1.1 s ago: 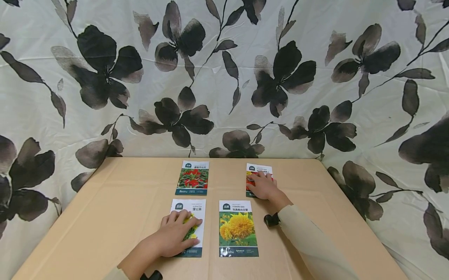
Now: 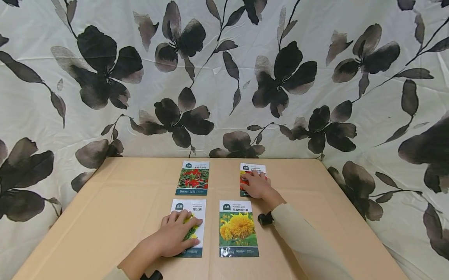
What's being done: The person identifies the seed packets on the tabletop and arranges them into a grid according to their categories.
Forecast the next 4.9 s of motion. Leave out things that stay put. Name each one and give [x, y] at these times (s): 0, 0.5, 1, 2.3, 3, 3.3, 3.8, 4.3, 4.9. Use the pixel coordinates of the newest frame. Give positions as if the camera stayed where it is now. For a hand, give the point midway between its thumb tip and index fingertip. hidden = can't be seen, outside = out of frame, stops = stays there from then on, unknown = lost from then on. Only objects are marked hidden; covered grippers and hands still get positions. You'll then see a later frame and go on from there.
seed packet with red and yellow flowers: [253, 180] [250, 180] [248, 180] [240, 180] [239, 180] [238, 180] [236, 180] stops
right hand: [239, 181] [237, 181] [234, 181] [226, 181] [224, 181] [224, 181] [221, 181] stops

